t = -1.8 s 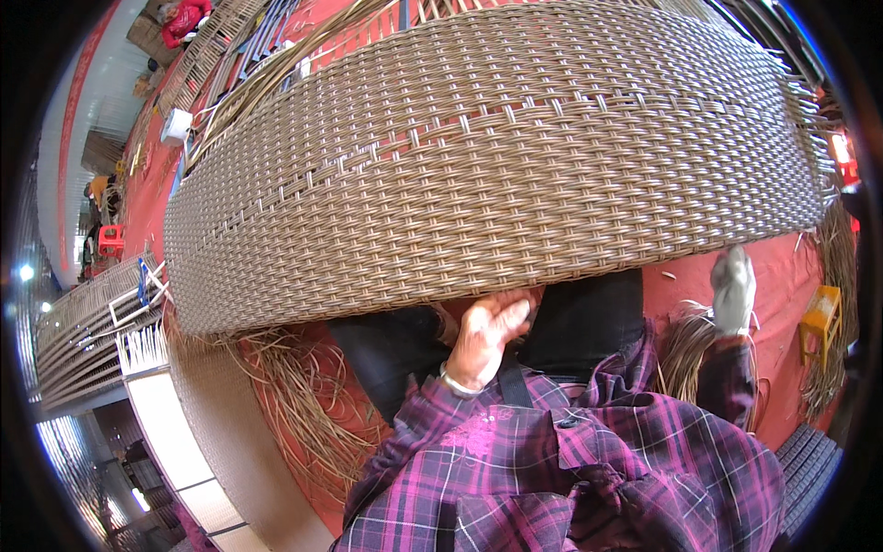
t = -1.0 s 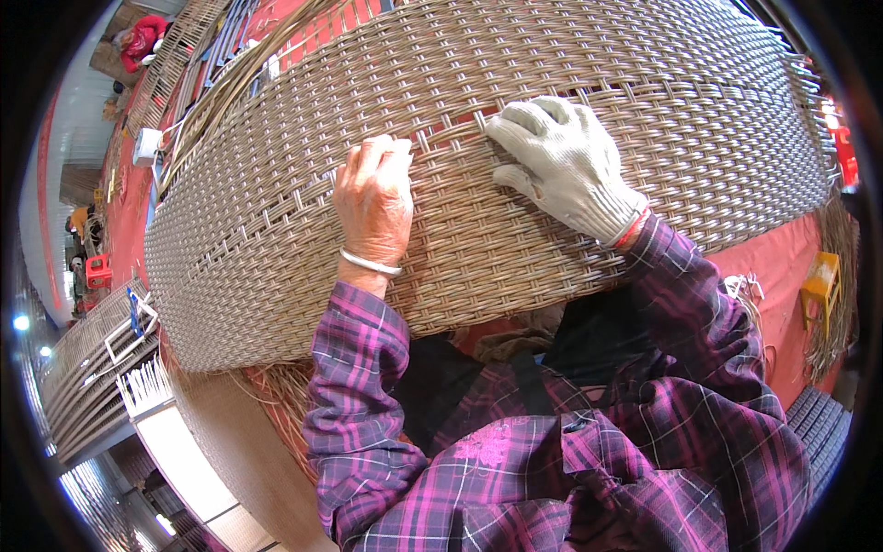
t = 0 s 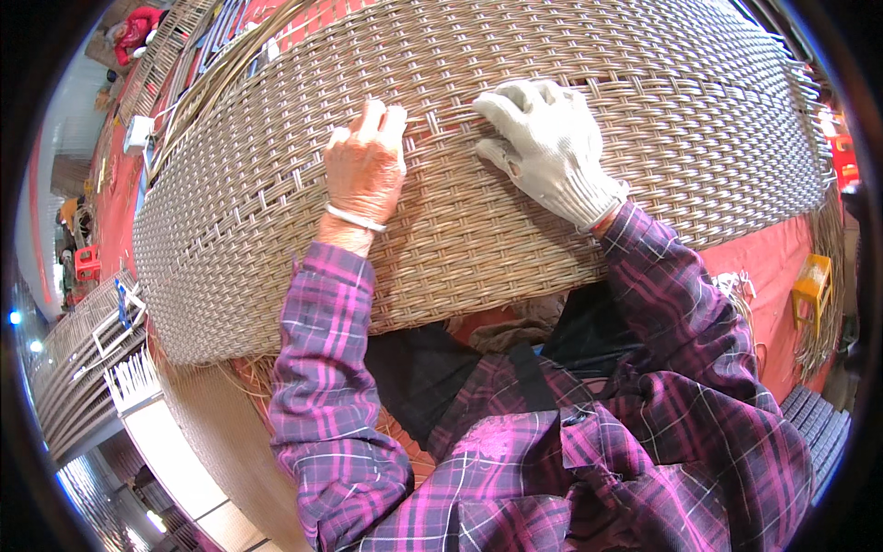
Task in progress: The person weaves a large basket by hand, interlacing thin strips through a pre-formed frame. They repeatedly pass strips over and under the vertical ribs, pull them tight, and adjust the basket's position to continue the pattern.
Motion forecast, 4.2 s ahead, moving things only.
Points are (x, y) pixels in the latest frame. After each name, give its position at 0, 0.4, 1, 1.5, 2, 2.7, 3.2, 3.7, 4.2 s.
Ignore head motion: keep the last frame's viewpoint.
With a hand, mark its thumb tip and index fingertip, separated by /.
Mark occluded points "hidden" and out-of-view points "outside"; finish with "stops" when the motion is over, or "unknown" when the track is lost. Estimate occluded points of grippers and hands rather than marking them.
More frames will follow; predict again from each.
large brown woven wicker basket panel: (472, 145) (443, 166) (405, 193) (386, 197) (365, 198) (375, 196) (369, 200) (453, 146) (463, 141)
left hand: (391, 130)/(399, 118) (321, 177)/(319, 169) (326, 192)/(324, 183) (310, 190)/(312, 172) (299, 191)/(298, 177) (304, 186)/(314, 177) (322, 183)/(314, 168) (315, 161)/(311, 153) (311, 157)/(308, 152)
right hand: (478, 142)/(485, 110) (426, 161)/(416, 137) (383, 188)/(393, 158) (389, 191)/(392, 161) (352, 198)/(337, 181) (334, 197)/(346, 175) (342, 213)/(335, 191) (351, 194)/(351, 161) (350, 190)/(358, 153)

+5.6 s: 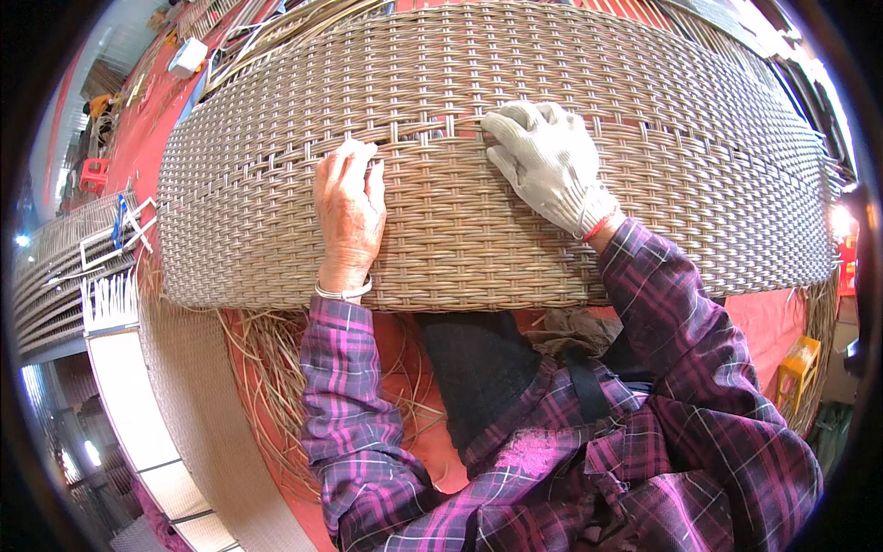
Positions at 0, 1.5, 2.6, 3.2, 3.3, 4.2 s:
large brown woven wicker basket panel: (504, 152) (500, 147) (488, 156) (464, 160) (464, 162) (446, 173)
left hand: (376, 164)/(375, 148) (398, 125)/(413, 113) (407, 116)/(415, 110) (356, 152)/(362, 140) (355, 153)/(364, 137) (264, 311)/(263, 302)
right hand: (494, 151)/(492, 121) (466, 141)/(465, 120) (445, 148)/(442, 130) (425, 153)/(422, 138) (421, 154)/(419, 139) (386, 164)/(401, 146)

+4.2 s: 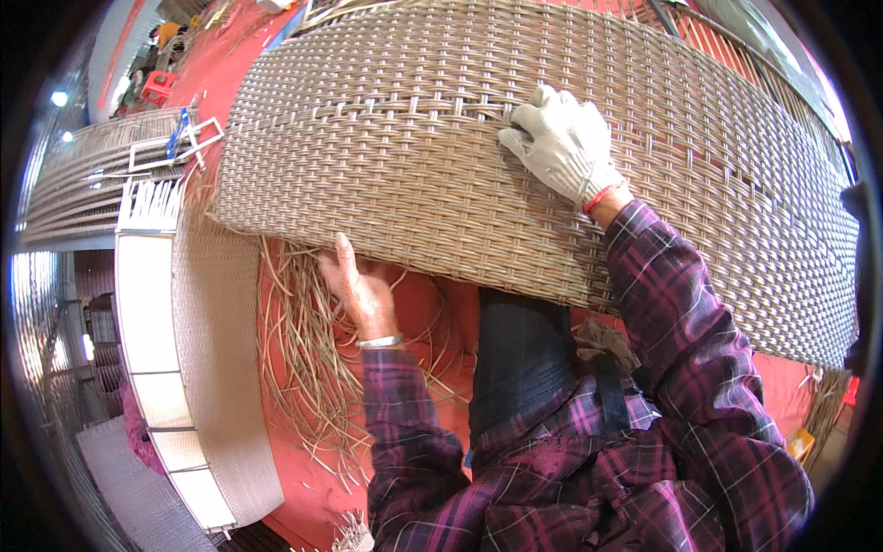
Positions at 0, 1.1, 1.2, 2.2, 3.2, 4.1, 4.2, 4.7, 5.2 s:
large brown woven wicker basket panel: (552, 155) (424, 128) (425, 128) (465, 114) (452, 122) (428, 126) (429, 127) (421, 127) (399, 126)
left hand: (336, 238)/(332, 231) (337, 237)/(343, 220) (330, 217)/(335, 202) (421, 88)/(430, 83) (419, 83)/(423, 68) (372, 87)/(380, 88) (372, 87)/(380, 88) (360, 94)/(356, 85) (330, 107)/(330, 101)
right hand: (504, 130)/(518, 118) (483, 102)/(500, 94) (483, 104)/(499, 95) (466, 98)/(470, 78) (426, 101)/(429, 88) (407, 102)/(412, 91) (409, 102)/(413, 91) (410, 104)/(410, 89) (366, 108)/(369, 100)

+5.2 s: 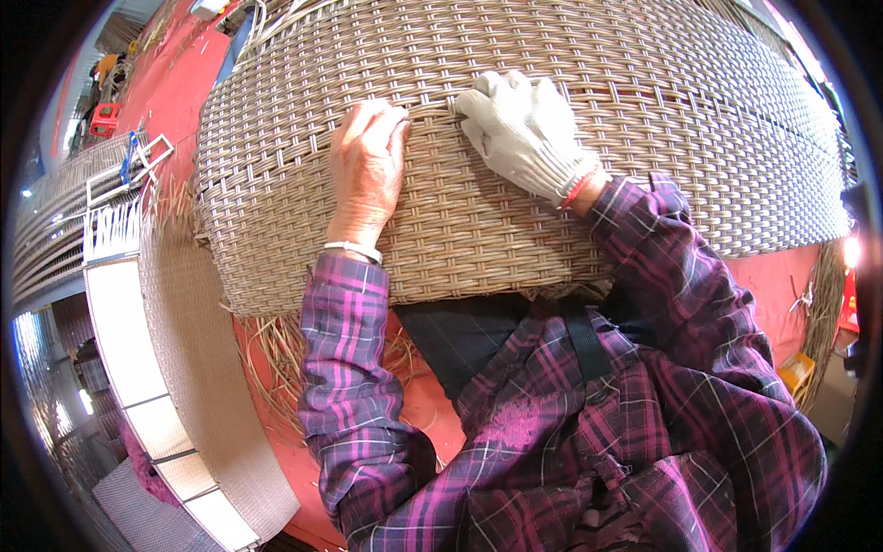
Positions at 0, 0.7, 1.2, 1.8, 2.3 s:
large brown woven wicker basket panel: (531, 138) (491, 156) (479, 146) (426, 160) (406, 157)
left hand: (402, 126)/(401, 117) (386, 131)/(382, 124) (341, 161)/(341, 144) (295, 196)/(287, 168) (280, 193)/(278, 173)
right hand: (472, 119)/(470, 107) (459, 134)/(450, 118) (389, 149)/(385, 128) (359, 165)/(340, 155) (314, 181)/(315, 158)

